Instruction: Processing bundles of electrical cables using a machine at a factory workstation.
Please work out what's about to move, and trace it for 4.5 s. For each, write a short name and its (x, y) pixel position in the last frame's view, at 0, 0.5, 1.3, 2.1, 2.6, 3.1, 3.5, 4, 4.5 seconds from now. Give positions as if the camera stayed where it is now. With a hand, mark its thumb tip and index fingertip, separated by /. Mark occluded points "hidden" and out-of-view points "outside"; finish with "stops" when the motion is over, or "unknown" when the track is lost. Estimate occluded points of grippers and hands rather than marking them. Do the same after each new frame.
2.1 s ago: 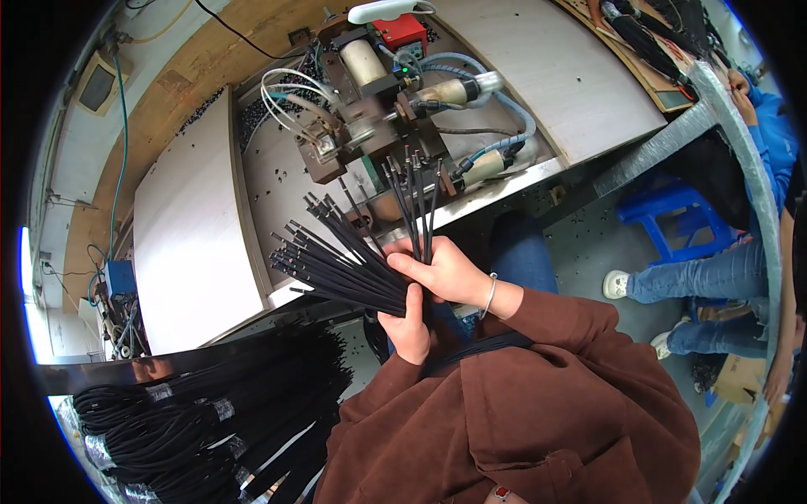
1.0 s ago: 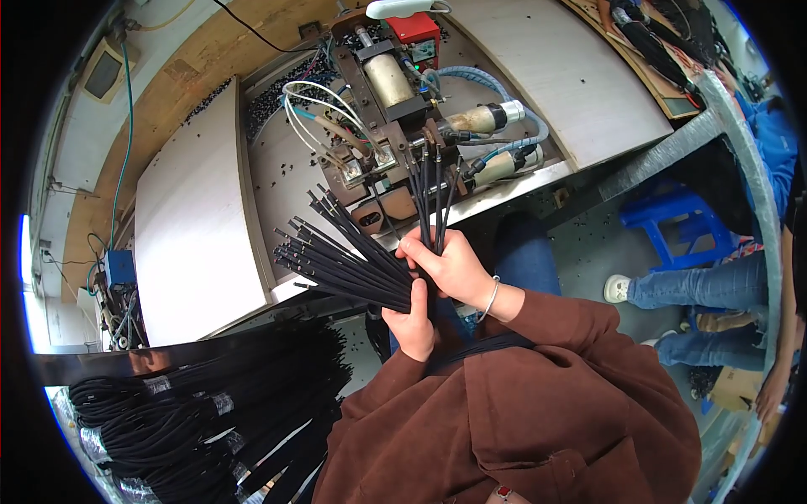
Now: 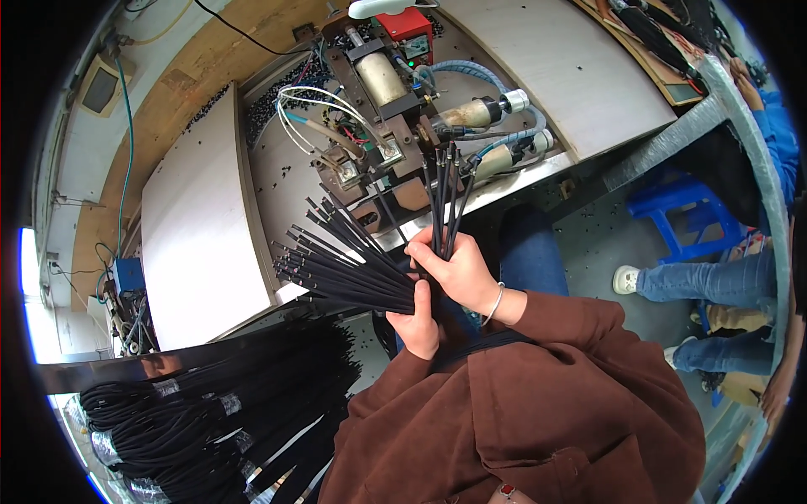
narrow bunch of black cables: (445, 208) (428, 199) (440, 217) (436, 219) (429, 206) (424, 204) (441, 215) (425, 204) (421, 207)
left hand: (423, 284)/(417, 273) (413, 278)/(406, 266) (421, 291)/(409, 273) (422, 289)/(407, 269) (418, 280)/(408, 264) (418, 276)/(407, 259) (426, 284)/(412, 266) (417, 280)/(405, 261) (417, 279)/(405, 261)
right hand: (413, 250)/(413, 252) (398, 239)/(398, 244) (410, 258)/(407, 258) (405, 266)/(406, 263) (405, 247)/(404, 250) (399, 248)/(399, 246) (409, 257)/(410, 255) (401, 244)/(403, 252) (395, 253)/(396, 252)

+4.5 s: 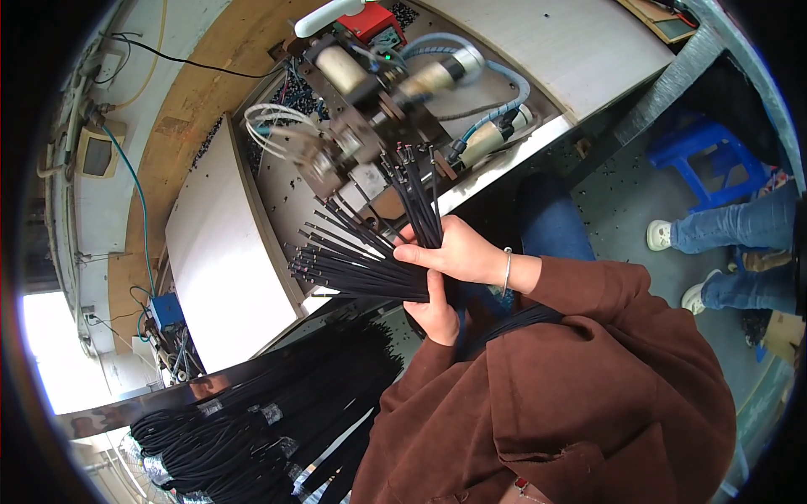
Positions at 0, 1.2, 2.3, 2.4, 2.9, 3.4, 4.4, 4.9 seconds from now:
narrow bunch of black cables: (420, 199) (418, 195) (424, 190) (422, 196) (438, 201) (424, 195) (421, 190) (413, 195)

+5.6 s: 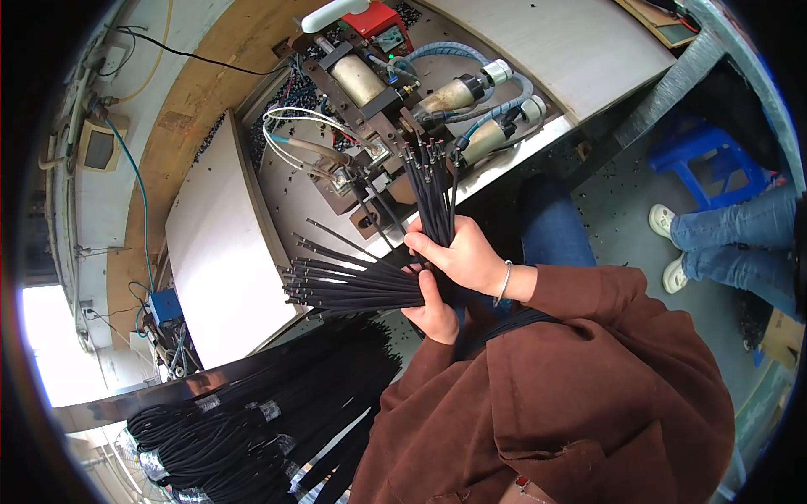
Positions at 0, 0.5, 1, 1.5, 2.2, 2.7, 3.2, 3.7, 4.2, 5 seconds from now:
wide fanned bundle of black cables: (356, 281) (351, 282) (361, 281) (364, 282) (366, 287) (380, 283) (370, 278) (371, 274) (374, 271) (363, 265)
narrow bunch of black cables: (434, 197) (423, 190) (427, 198) (429, 198) (404, 224) (460, 201) (442, 197) (444, 196) (465, 197) (437, 187)
left hand: (426, 273)/(420, 264) (420, 274)/(415, 265) (433, 277)/(418, 261) (435, 278)/(425, 263) (424, 277)/(417, 268) (443, 273)/(436, 258) (437, 273)/(430, 260) (439, 271)/(428, 258) (441, 268)/(433, 258) (430, 260)/(426, 253)
right hand: (412, 238)/(412, 240) (403, 232)/(406, 235) (405, 245)/(406, 248) (408, 242)/(409, 246) (399, 267)/(400, 260) (431, 245)/(431, 247) (418, 244)/(420, 246) (419, 245)/(421, 241) (427, 246)/(428, 244) (410, 232)/(413, 231)

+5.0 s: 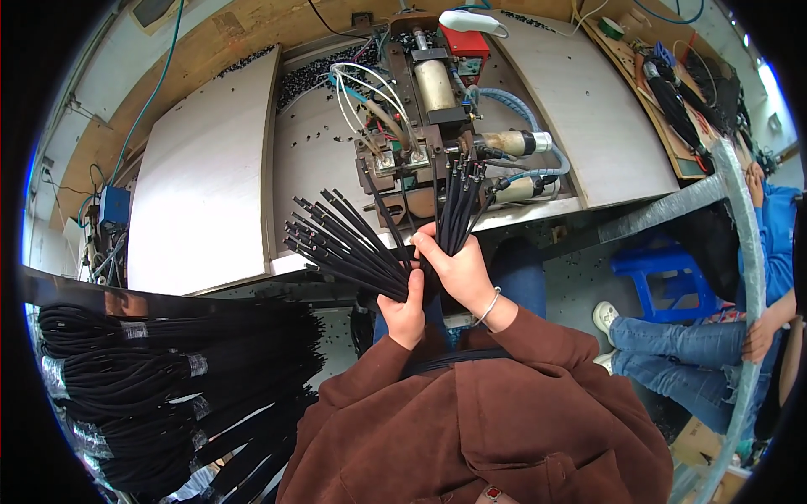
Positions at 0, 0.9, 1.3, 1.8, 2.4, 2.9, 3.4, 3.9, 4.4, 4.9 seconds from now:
wide fanned bundle of black cables: (352, 252) (356, 254) (357, 256) (361, 260) (362, 256) (359, 248) (363, 243) (367, 253) (361, 252) (370, 255)
right hand: (418, 239)/(417, 240) (422, 239)/(421, 243) (418, 243)/(417, 243) (424, 247)/(422, 252) (418, 254)/(417, 254) (423, 238)/(420, 242) (416, 240)/(415, 239) (428, 249)/(426, 251) (425, 242)/(424, 247) (421, 255)/(420, 252)

